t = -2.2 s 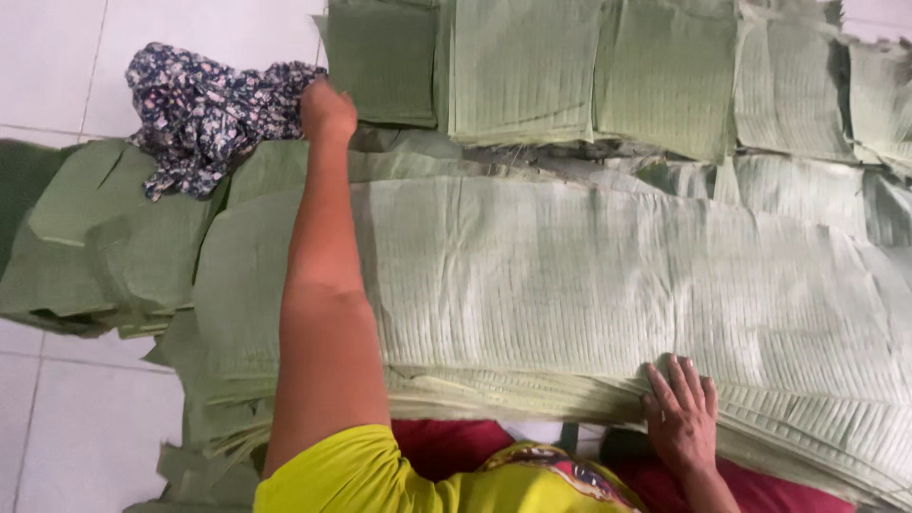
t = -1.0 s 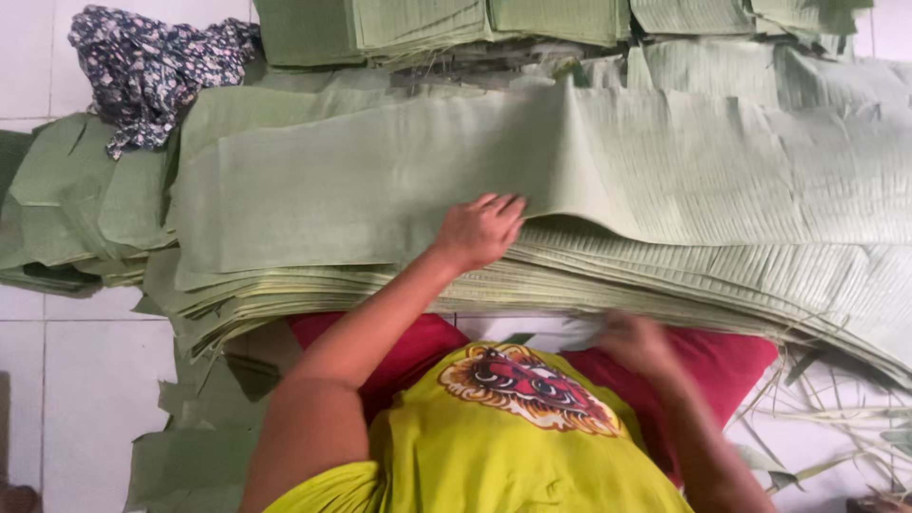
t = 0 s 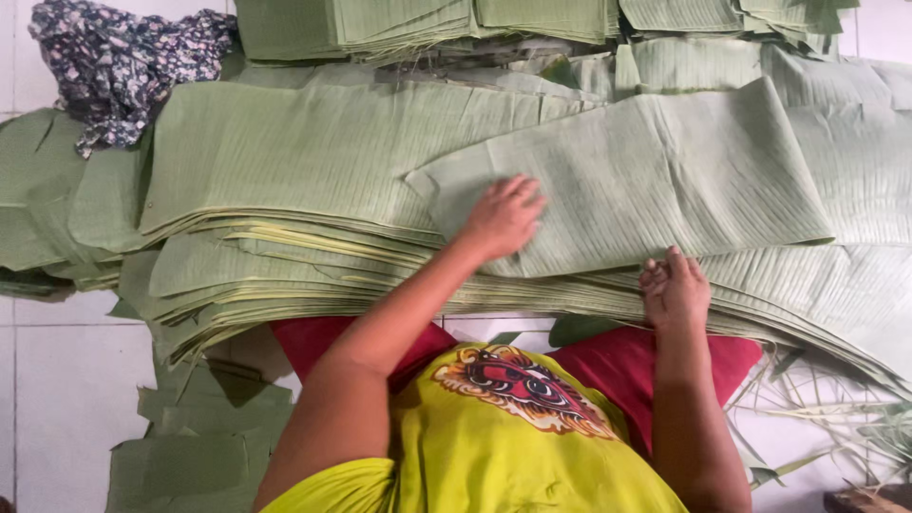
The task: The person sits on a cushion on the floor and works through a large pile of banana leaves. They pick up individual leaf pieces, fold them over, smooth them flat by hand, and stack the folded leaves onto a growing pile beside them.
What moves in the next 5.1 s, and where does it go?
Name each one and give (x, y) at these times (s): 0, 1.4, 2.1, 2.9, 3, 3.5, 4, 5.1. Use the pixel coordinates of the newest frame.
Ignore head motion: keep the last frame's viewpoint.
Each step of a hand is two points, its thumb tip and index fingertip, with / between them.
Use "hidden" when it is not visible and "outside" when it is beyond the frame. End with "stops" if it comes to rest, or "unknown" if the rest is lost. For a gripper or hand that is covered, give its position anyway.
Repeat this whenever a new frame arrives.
long banana leaf: (627, 178) (602, 169) (635, 169) (589, 187) (578, 181) (565, 171) (690, 203) (644, 159)
left hand: (533, 225)/(540, 200) (522, 198)/(521, 170) (538, 222)/(537, 193) (480, 154)/(464, 123) (525, 195)/(529, 163) (545, 228)/(556, 202) (545, 228)/(549, 192) (540, 229)/(553, 204)
right hand: (669, 247)/(669, 256) (537, 266)/(530, 274) (617, 271)/(610, 264) (537, 289)/(531, 304) (513, 284)/(509, 295) (621, 239)/(616, 238) (783, 320)/(773, 325) (626, 235)/(622, 227)

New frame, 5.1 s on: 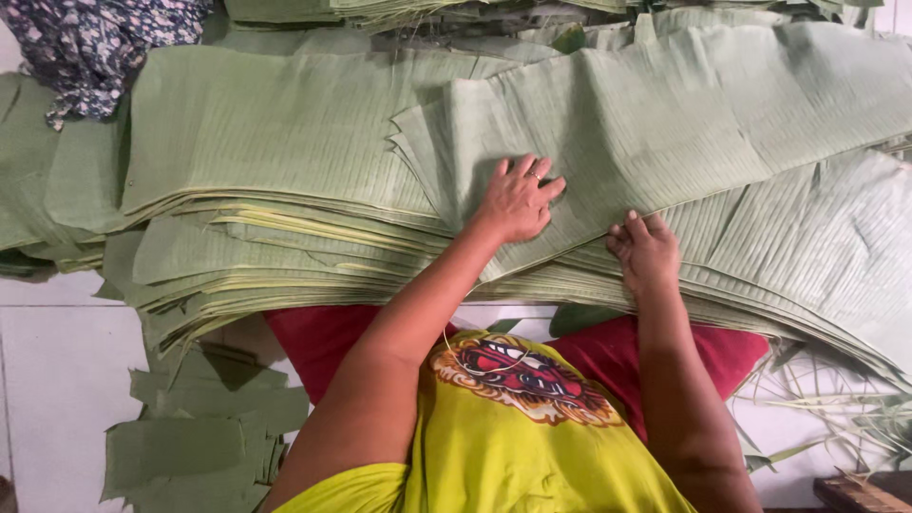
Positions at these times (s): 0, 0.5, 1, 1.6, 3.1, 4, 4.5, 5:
long banana leaf: (656, 135) (709, 170) (714, 217) (740, 217) (658, 175) (537, 164) (526, 154) (599, 156)
left hand: (544, 208)/(559, 182) (548, 204)/(549, 169) (507, 144)/(509, 104) (453, 118)/(444, 96) (542, 205)/(540, 168) (479, 154)/(479, 137) (510, 202)/(518, 173) (538, 201)/(544, 173)
right hand: (633, 216)/(629, 208) (679, 298)/(676, 295) (648, 308)/(639, 305) (752, 289)/(731, 278) (669, 288)/(668, 284) (521, 279)/(512, 276) (609, 175)/(604, 179) (631, 201)/(625, 197)

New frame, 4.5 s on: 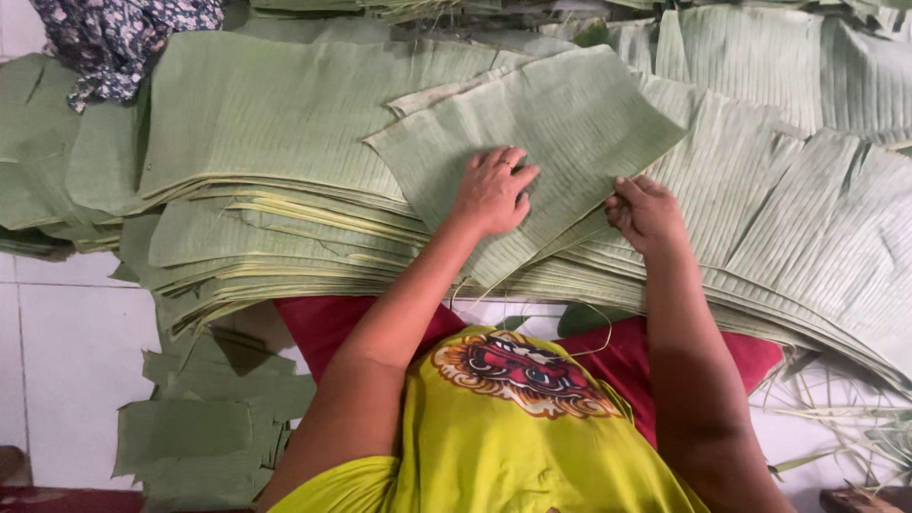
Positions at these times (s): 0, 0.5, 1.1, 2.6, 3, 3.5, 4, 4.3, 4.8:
long banana leaf: (542, 150) (616, 154) (868, 351) hidden hidden hidden hidden hidden hidden
stack of banana leaf squares: (503, 169) (503, 169) (503, 169) (503, 169) (503, 169) (504, 166) (505, 169) (619, 207) (808, 6)
left hand: (524, 198)/(533, 169) (551, 198)/(559, 169) (555, 194)/(563, 161) (552, 190)/(562, 157) (554, 186)/(559, 158) (549, 177)/(550, 156) (549, 172)/(552, 144) (508, 147)/(502, 116) (513, 173)/(507, 139)
right hand: (626, 174)/(620, 178) (646, 201)/(641, 197) (860, 390)/(845, 370) (829, 378)/(818, 362) (874, 342)/(887, 324) (595, 191)/(603, 192) (598, 208)/(598, 203) (713, 255)/(717, 244) (875, 85)/(899, 56)

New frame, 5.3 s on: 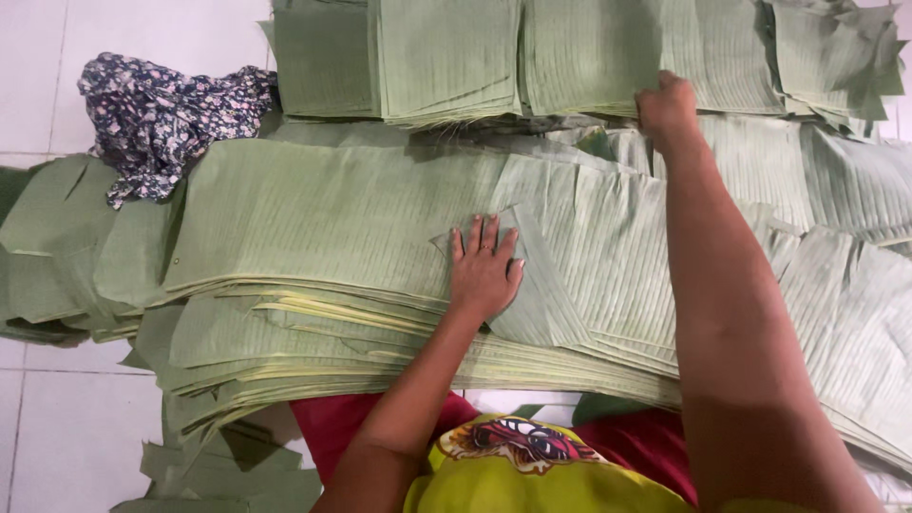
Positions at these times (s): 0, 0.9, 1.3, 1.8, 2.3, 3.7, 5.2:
stack of banana leaf squares: (596, 57) (594, 79) stops
small banana leaf tip piece: (527, 285) (551, 272) (798, 171) (863, 62) (813, 93) stops
long banana leaf: (627, 256) (627, 256) (627, 256) (627, 256) (627, 256) (662, 216) (702, 227)
left hand: (519, 262)/(511, 230) (515, 262)/(509, 224) (496, 311)/(503, 259) (482, 343)/(490, 286) (484, 332)/(495, 305) (514, 285)/(506, 271) (543, 307)/(568, 270)
right hand: (632, 83)/(633, 74) (588, 295)/(601, 275) (840, 224)/(830, 224) (908, 93)/(907, 86) (672, 310)/(666, 297) (859, 249)/(865, 233) (687, 307)/(672, 309)

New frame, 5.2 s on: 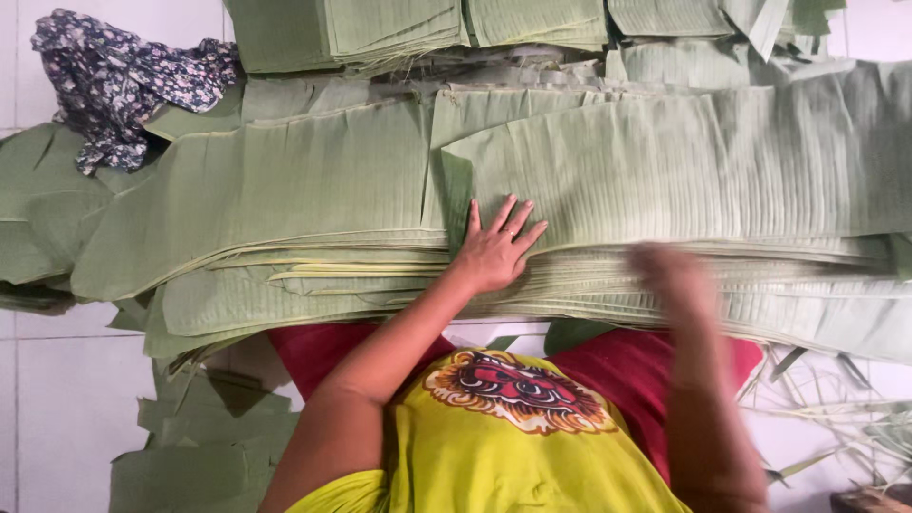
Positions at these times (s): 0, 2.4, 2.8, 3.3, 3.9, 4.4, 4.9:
long banana leaf: (670, 168) (697, 152) (633, 154) (648, 170) (659, 163) (736, 172) (643, 176)
left hand: (523, 262)/(544, 223) (542, 233)/(533, 177) (487, 148)/(482, 131) (521, 217)/(530, 186) (536, 243)/(551, 226) (546, 245)/(555, 197) (516, 176)/(516, 139)
right hand: (661, 249)/(647, 254) (744, 253)/(726, 254) (524, 275)/(514, 281) (499, 325)/(500, 330) (587, 254)/(579, 260) (686, 297)/(688, 289) (475, 287)/(466, 307)

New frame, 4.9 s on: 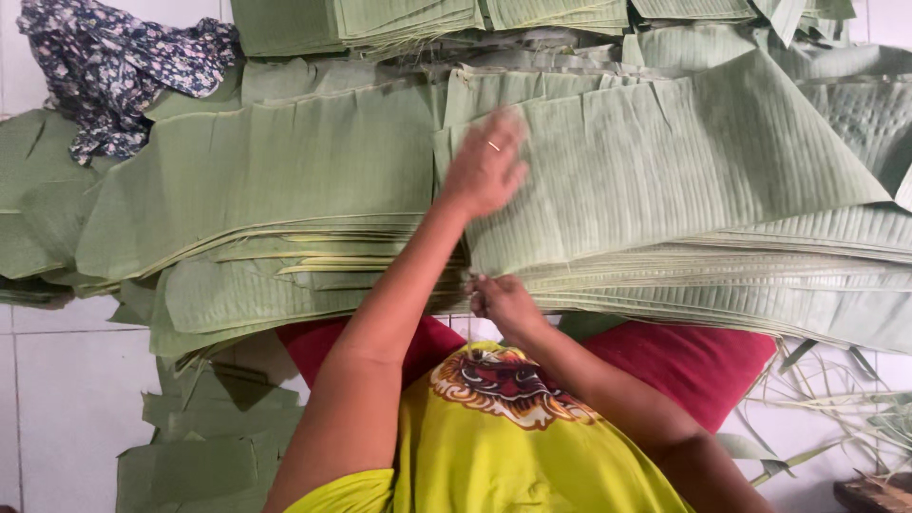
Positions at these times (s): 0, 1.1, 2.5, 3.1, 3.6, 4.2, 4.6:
long banana leaf: (656, 164) (688, 160) (572, 166) (627, 147) (583, 176) (524, 184) (524, 184)
left hand: (521, 163)/(521, 125) (541, 223)/(557, 199) (533, 207)/(548, 184) (548, 222)/(558, 199) (481, 99)/(456, 66) (527, 204)/(537, 174) (530, 211)/(552, 195)
right hand: (479, 276)/(470, 296) (619, 240)/(615, 243) (633, 289)/(624, 279) (642, 236)/(638, 237) (531, 288)/(520, 305) (537, 359)/(534, 349) (618, 298)/(610, 289)

